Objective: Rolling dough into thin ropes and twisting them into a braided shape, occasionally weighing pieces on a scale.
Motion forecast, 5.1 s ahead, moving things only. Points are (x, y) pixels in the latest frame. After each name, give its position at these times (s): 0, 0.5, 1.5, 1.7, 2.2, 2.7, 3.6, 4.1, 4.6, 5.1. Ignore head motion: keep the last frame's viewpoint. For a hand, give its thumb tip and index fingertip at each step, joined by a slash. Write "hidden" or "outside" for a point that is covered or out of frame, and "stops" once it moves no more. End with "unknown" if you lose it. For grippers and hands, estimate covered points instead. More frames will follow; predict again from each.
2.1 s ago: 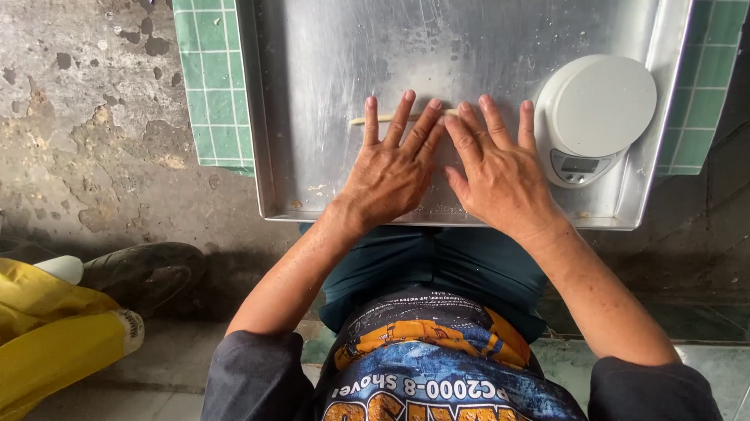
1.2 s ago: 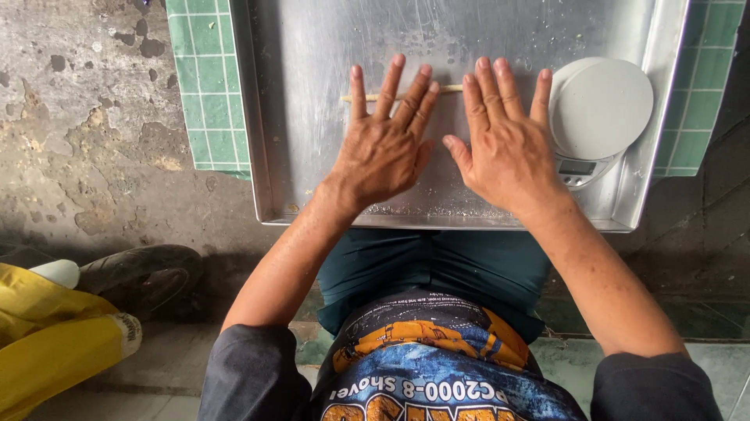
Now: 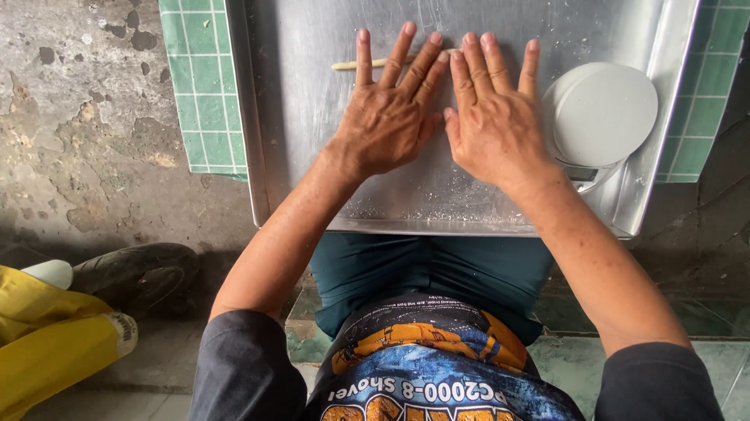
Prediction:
pale dough rope: (411, 58) (415, 38) (415, 38) (418, 118) (415, 106) (417, 103) (415, 95) (414, 91) (412, 87) (423, 85)
left hand: (450, 113)/(451, 49) (378, 62)/(373, 9) (392, 190)/(383, 156) (389, 182)/(382, 141) (381, 167)/(374, 117) (351, 148)/(349, 103) (344, 148)/(353, 105) (356, 137)/(349, 89) (382, 149)/(371, 87) (464, 155)/(471, 101)
right hand: (444, 111)/(455, 51) (486, 59)/(497, 15) (399, 180)/(400, 171) (395, 184)/(401, 169) (395, 169)/(402, 149) (395, 166)/(401, 151) (375, 154)/(383, 145) (375, 148)/(382, 140) (403, 160)/(418, 145) (464, 145)/(473, 129)

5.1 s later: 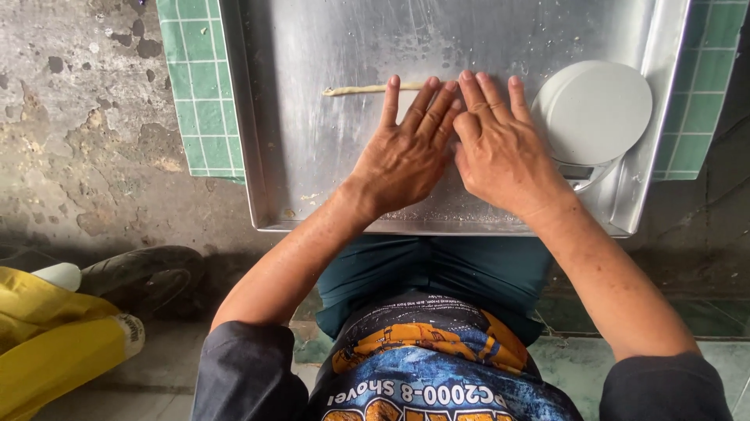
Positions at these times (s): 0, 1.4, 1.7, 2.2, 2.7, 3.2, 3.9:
pale dough rope: (416, 85) (421, 59) (420, 57) (436, 52) (389, 59) (412, 59) (414, 136)
left hand: (457, 155)/(464, 100) (470, 114)/(494, 63) (474, 102)/(489, 51) (450, 58)/outside (313, 67)/(327, 43) (419, 67)/(407, 2) (397, 196)/(390, 134)
right hand: (458, 145)/(466, 129) (477, 123)/(489, 107) (481, 111)/(496, 100) (490, 90)/(502, 76) (407, 55)/(421, 63) (411, 98)/(434, 18) (432, 199)/(438, 140)

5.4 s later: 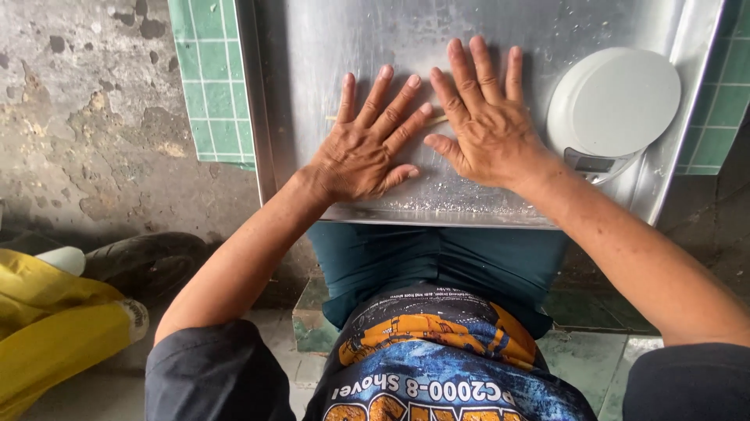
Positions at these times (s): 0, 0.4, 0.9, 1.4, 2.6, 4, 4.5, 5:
pale dough rope: (431, 122) (431, 111) (437, 110) (434, 122) (418, 72) (384, 117) (419, 129) (427, 133)
left hand: (420, 174)/(431, 107) (423, 148)/(432, 76) (421, 154)/(431, 79) (418, 167)/(435, 96) (175, 99)/(239, 20) (357, 130)/(398, 85) (403, 146)/(432, 154) (429, 188)/(430, 166)
right hand: (424, 142)/(432, 69) (423, 126)/(434, 42) (423, 122)/(435, 45) (421, 139)/(428, 59) (444, 46)/(439, 25) (381, 136)/(381, 115) (426, 148)/(396, 143) (414, 158)/(400, 153)

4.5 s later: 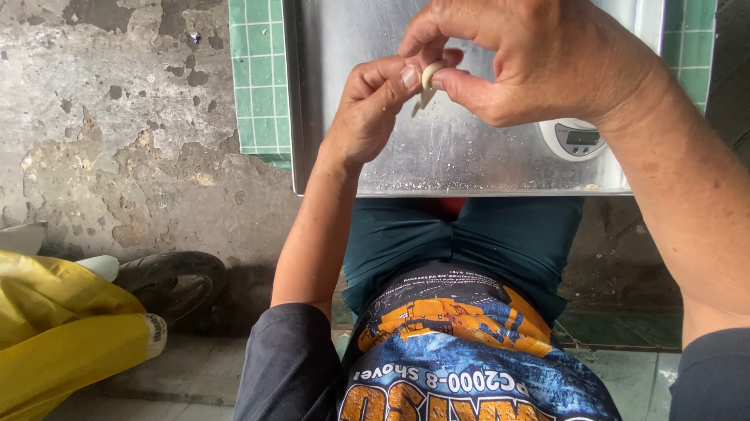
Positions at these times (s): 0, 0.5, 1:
left hand: (417, 74)/(438, 86) (437, 109)/(437, 90) (437, 105)/(433, 97)
right hand: (433, 66)/(412, 58) (425, 73)/(415, 64) (441, 57)/(419, 35)

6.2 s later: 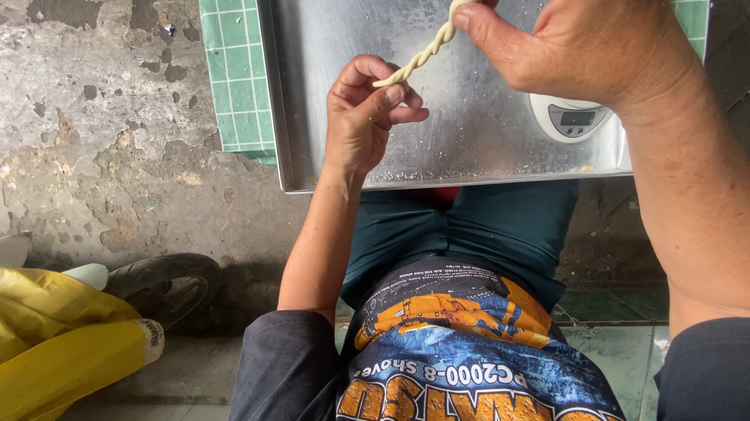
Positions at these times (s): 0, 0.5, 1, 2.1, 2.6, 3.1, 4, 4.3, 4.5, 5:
pale dough rope: (427, 53) (428, 75) (424, 101) (428, 104) (427, 103) (428, 103) (421, 104) (422, 103) (424, 103) (420, 98)
left hand: (401, 88)/(391, 81) (386, 86)/(388, 81) (382, 98)/(384, 100) (378, 110)/(380, 113) (381, 109)/(383, 106) (368, 115)/(371, 124) (363, 100)/(364, 112) (361, 95)/(368, 92) (373, 101)/(378, 103) (375, 99)/(375, 104)

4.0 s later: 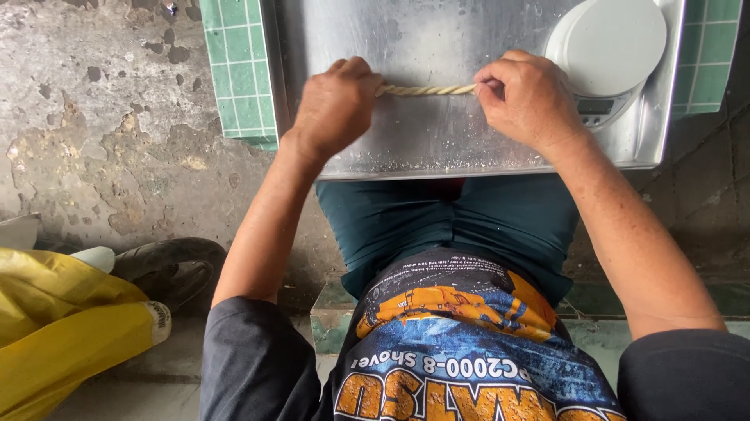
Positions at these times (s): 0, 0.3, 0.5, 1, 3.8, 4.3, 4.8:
pale dough rope: (428, 90) (429, 89) (431, 90) (428, 84) outside stops
left hand: (367, 86)/(368, 98) (365, 81)/(372, 77) (378, 86)/(383, 89) (380, 85)/(380, 90) unknown
right hand: (483, 85)/(478, 82) (497, 81)/(492, 74) (481, 90)/(478, 86) (473, 82)/(475, 80) (503, 131)/(512, 112) (503, 129)/(510, 112) (504, 124)/(512, 104)

